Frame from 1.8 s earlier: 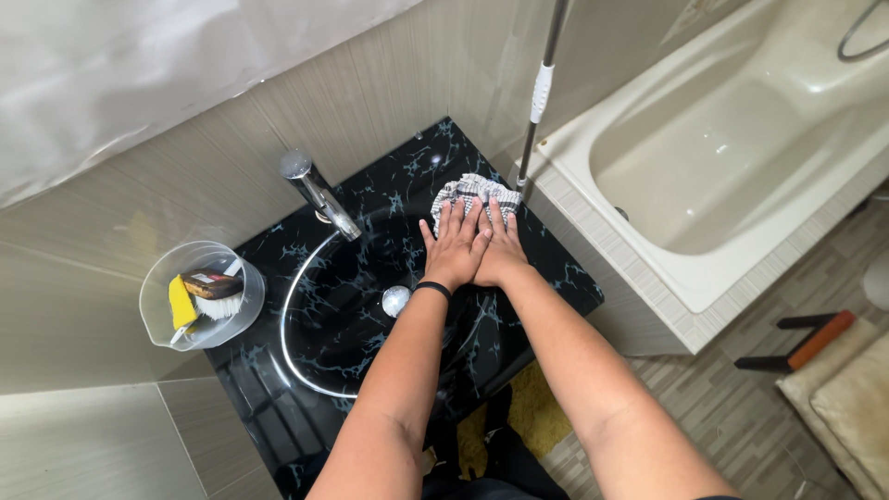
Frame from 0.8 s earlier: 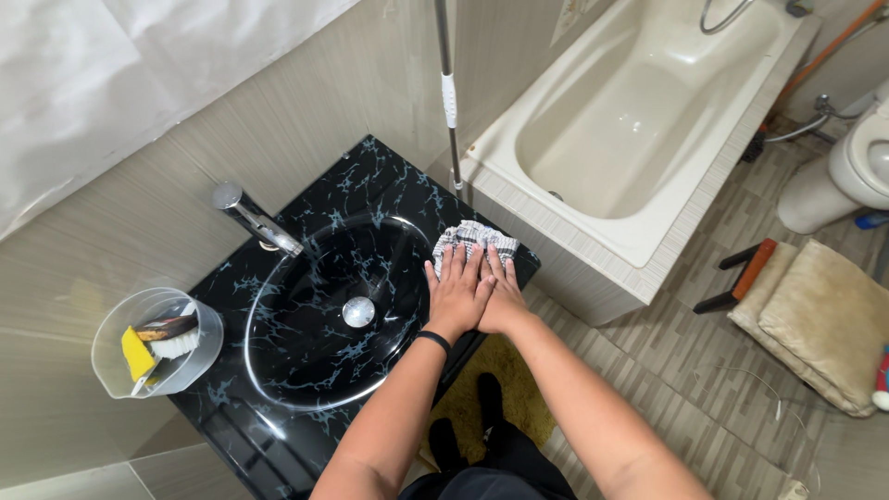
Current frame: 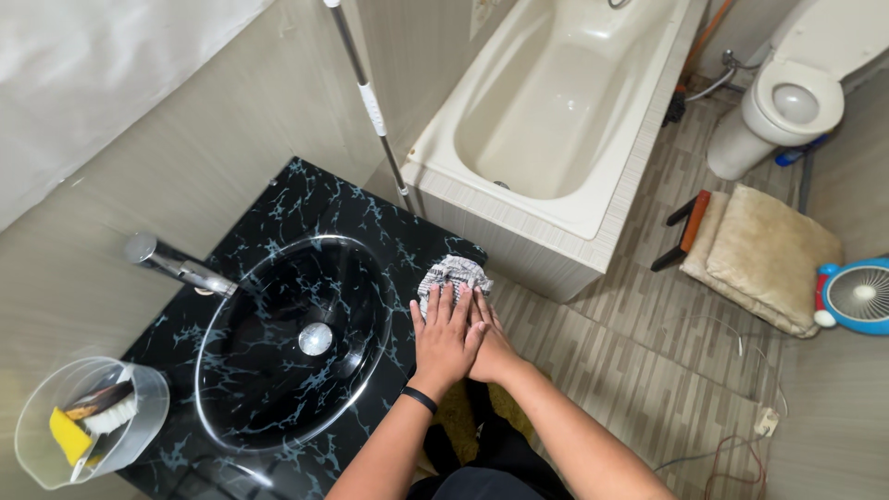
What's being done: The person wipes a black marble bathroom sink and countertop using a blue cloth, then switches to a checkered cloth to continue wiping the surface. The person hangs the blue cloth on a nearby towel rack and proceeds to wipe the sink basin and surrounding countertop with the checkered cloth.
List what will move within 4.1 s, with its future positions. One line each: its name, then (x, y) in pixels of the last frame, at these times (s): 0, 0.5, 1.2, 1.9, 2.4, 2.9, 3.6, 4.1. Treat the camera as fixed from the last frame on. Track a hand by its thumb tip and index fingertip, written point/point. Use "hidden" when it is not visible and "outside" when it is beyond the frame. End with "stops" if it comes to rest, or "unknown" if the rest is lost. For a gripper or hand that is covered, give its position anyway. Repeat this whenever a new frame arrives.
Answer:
black and white checkered cloth: (454, 282) (456, 281) (464, 264) (464, 270) (467, 267) (469, 256) (471, 261) (469, 268)
left hand: (482, 325)/(465, 287) (485, 326)/(468, 287) (491, 306)/(476, 269) (492, 314)/(478, 277) (497, 311)/(482, 274) (494, 297)/(482, 263) (496, 302)/(483, 267) (494, 311)/(481, 274)
right hand: (443, 355)/(451, 296) (445, 352)/(453, 297) (454, 328)/(461, 277) (455, 338)/(467, 282) (459, 331)/(471, 279) (465, 316)/(467, 272) (471, 322)/(469, 274) (470, 328)/(467, 281)

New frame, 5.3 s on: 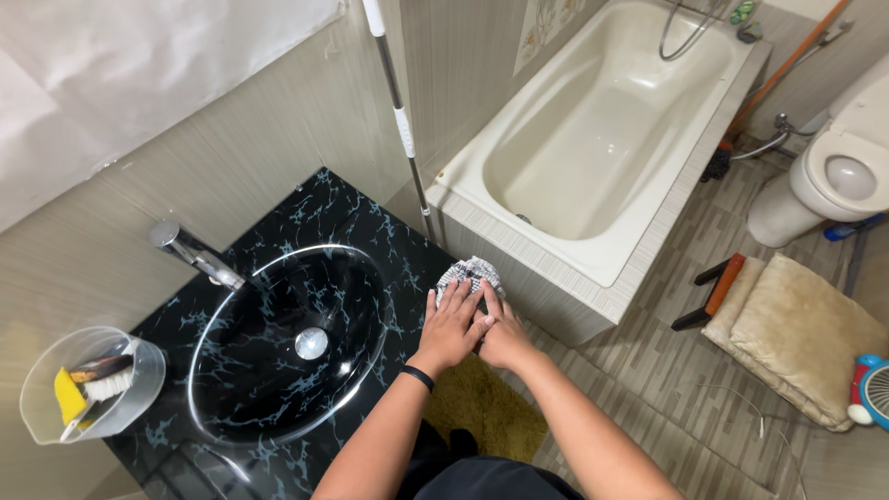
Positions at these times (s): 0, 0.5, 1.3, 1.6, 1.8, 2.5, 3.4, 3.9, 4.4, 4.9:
black and white checkered cloth: (469, 279) (472, 268) (461, 265) (456, 265) (454, 263) (452, 263) (454, 263) (459, 262) (463, 257) (463, 254)
left hand: (488, 319)/(477, 287) (491, 313)/(480, 279) (479, 302)/(464, 273) (474, 303)/(458, 274) (472, 303)/(455, 274) (471, 306)/(452, 274) (472, 307)/(455, 275) (477, 301)/(458, 271) (483, 298)/(465, 267) (492, 290)/(477, 257)
right hand: (470, 340)/(463, 294) (478, 334)/(464, 287) (463, 326)/(451, 283) (464, 327)/(444, 286) (465, 324)/(442, 284) (455, 338)/(440, 285) (457, 336)/(443, 285) (459, 328)/(448, 282) (463, 324)/(454, 279) (471, 314)/(463, 271)

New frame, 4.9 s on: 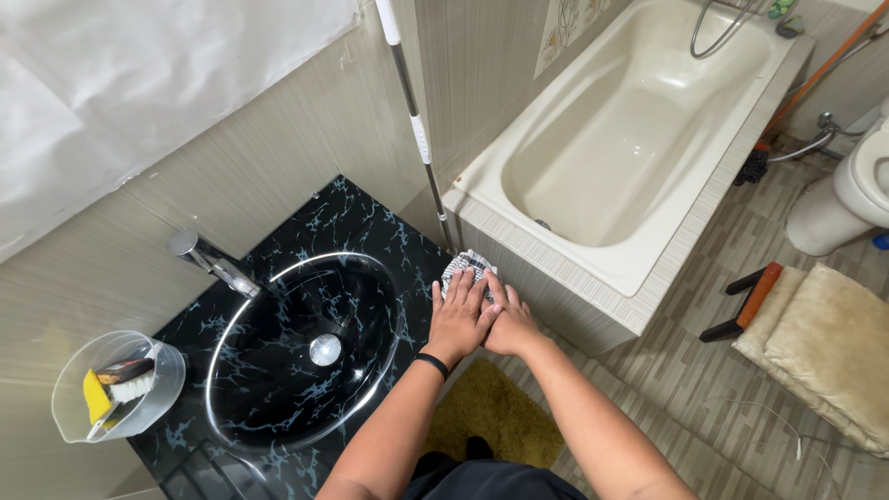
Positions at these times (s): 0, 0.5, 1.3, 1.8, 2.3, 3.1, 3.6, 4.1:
black and white checkered cloth: (469, 271) (478, 280) (483, 287) (487, 281) (490, 284) (475, 286) (467, 273) (464, 294)
left hand: (498, 307)/(483, 274) (498, 322)/(487, 287) (503, 340)/(496, 302) (509, 324)/(502, 289) (508, 337)/(502, 299) (483, 328)/(473, 294) (480, 310)/(468, 278) (476, 343)/(465, 305)
right hand: (477, 331)/(470, 288) (471, 348)/(474, 294) (478, 359)/(483, 301) (479, 345)/(487, 291) (476, 358)/(488, 300) (470, 355)/(466, 301) (462, 333)/(464, 287) (459, 363)/(456, 312)

